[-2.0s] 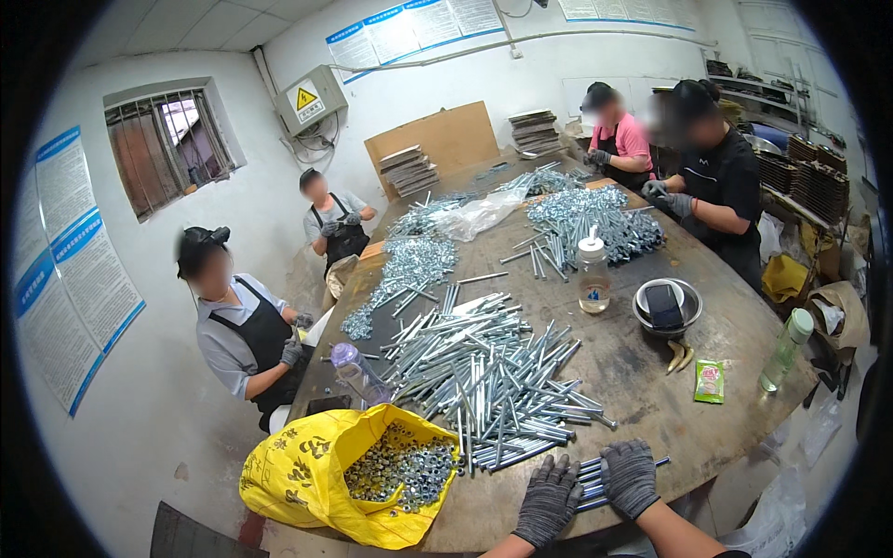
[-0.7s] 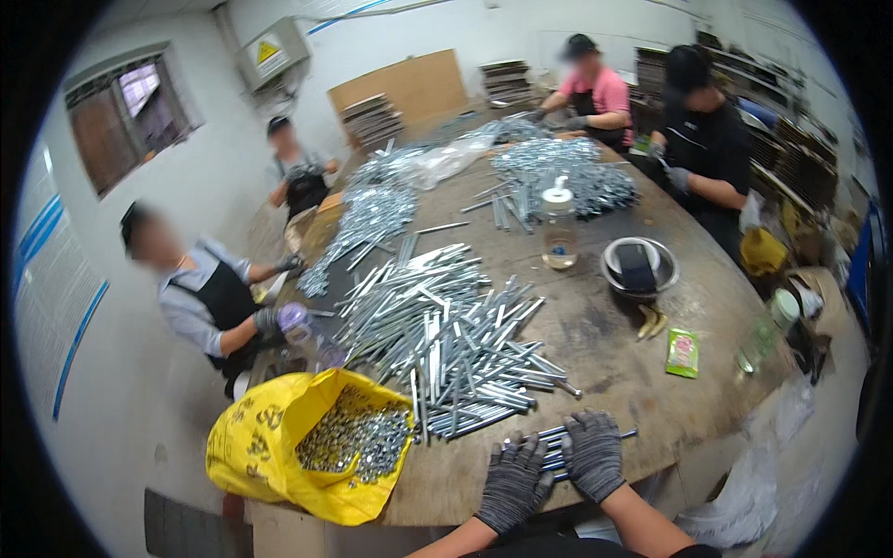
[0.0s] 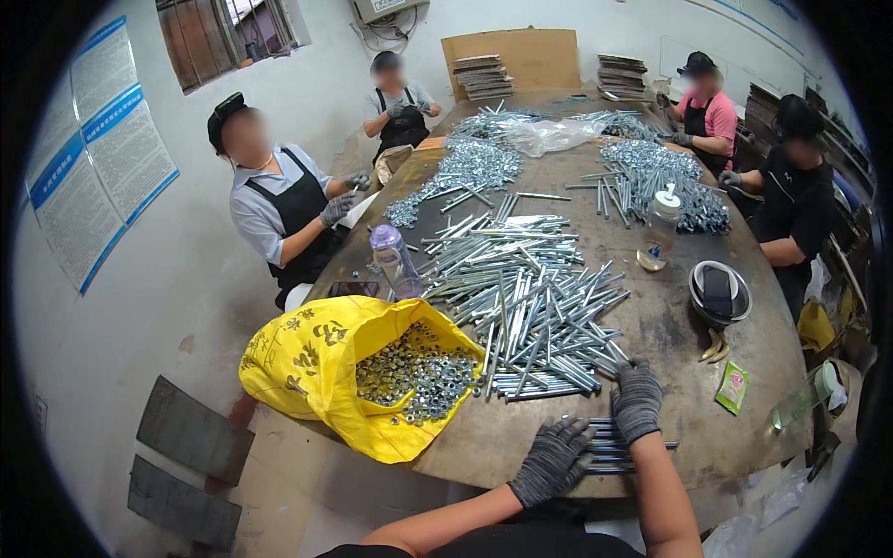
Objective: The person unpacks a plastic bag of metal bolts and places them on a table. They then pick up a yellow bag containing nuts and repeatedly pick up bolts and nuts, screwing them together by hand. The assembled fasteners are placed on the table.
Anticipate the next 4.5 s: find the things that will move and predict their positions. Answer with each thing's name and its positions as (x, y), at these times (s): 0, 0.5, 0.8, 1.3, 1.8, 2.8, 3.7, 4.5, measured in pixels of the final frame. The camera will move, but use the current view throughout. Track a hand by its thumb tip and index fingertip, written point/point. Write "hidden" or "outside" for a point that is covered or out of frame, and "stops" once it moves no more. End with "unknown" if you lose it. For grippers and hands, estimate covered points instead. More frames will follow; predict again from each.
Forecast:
long steel hex bolt: hidden hidden (679, 302) (727, 312) (646, 445) (561, 432) (573, 432) (592, 456)
small steel hex nut: hidden hidden hidden hidden (389, 422) (543, 409) (554, 417) (567, 445)
left hand: (587, 454)/(592, 427) outside/(697, 552) (578, 528)/(623, 502) (437, 435)/(429, 415) (392, 435)/(386, 419) (542, 414)/(535, 412) (547, 413)/(541, 410) (555, 447)/(565, 440)
right hand: (623, 381)/(623, 367) (630, 370)/(632, 362) (675, 303)/(676, 296) (765, 314)/(769, 292) (668, 384)/(654, 373) (555, 429)/(562, 419) (565, 432)/(565, 426) (581, 450)/(574, 459)

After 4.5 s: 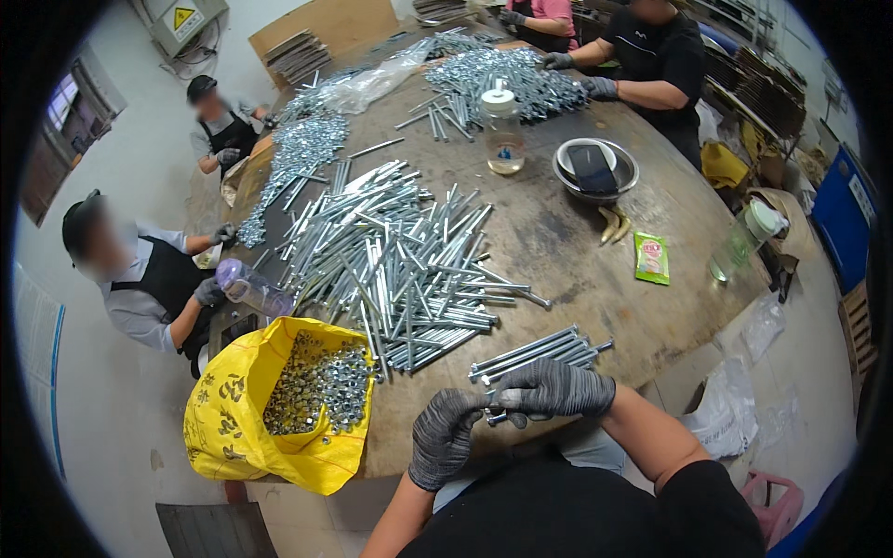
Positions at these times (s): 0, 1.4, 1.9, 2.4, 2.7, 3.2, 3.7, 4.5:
long steel hex bolt: (519, 399) (485, 365) (480, 377) (470, 395) (474, 396) (477, 392) (483, 396) (477, 385)
small steel hex nut: (487, 399) (428, 360) (419, 375) (414, 383) (423, 387) (425, 385) (435, 391) (427, 383)
left hand: (476, 406)/(481, 396) (434, 365)/(440, 363) (405, 370)/(419, 365) (409, 381)/(421, 371) (420, 387)/(427, 376) (425, 383)/(434, 375) (434, 392)/(444, 382) (417, 383)/(440, 374)
right hand: (502, 400)/(502, 409) (525, 373)/(526, 360) (530, 385)/(525, 371) (506, 400)/(503, 395) (508, 403)/(506, 404) (511, 402)/(514, 394) (514, 396)/(517, 402) (506, 394)/(509, 383)

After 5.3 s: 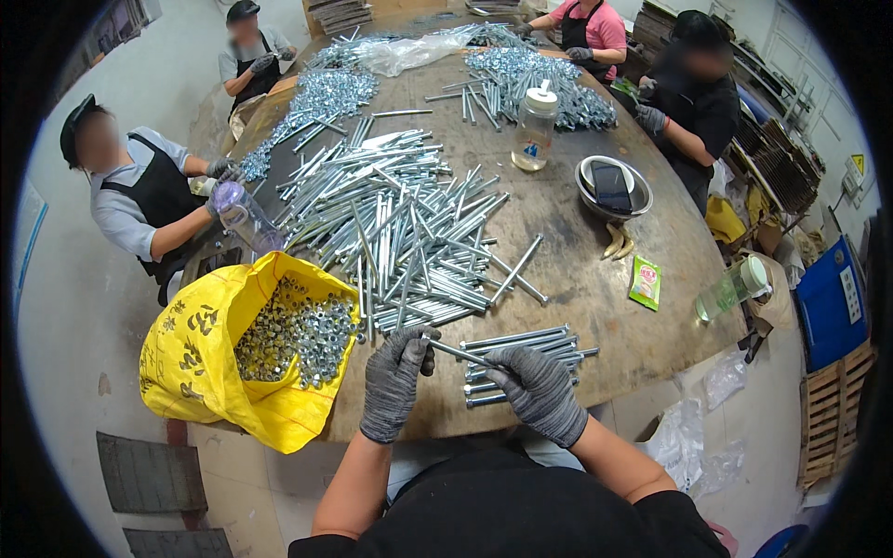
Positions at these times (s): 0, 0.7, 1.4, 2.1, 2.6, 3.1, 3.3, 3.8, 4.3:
long steel hex bolt: (469, 357) (502, 385) (516, 363) hidden hidden hidden hidden hidden hidden
small steel hex nut: (426, 340) (463, 380) (464, 368) hidden hidden hidden hidden hidden hidden
long steel hex bolt: hidden hidden (515, 249) (482, 287) (458, 336) (460, 370) (538, 408) (517, 356) (519, 350)
small steel hex nut: hidden hidden (315, 381) (377, 317) (425, 332) (433, 356) (507, 417) (473, 365) (470, 361)
long steel hex bolt: (518, 278) (518, 278) (518, 278) (518, 278) (518, 278) (518, 278) (518, 278) (518, 278) (537, 277)
left hand: (421, 338)/(432, 336) (464, 385)/(467, 370) (320, 391)/(304, 382) (360, 322)/(371, 307) (421, 335)/(425, 323) (444, 373)/(436, 332) (434, 361)/(414, 327) (370, 366)/(358, 343) (310, 379)/(301, 368)
right hand: (490, 373)/(491, 357) (515, 385)/(510, 380) (512, 262)/(504, 240) (477, 307)/(461, 286) (472, 347)/(453, 329) (464, 364)/(453, 384) (531, 408)/(505, 419) (494, 363)/(496, 352) (548, 288)/(550, 280)

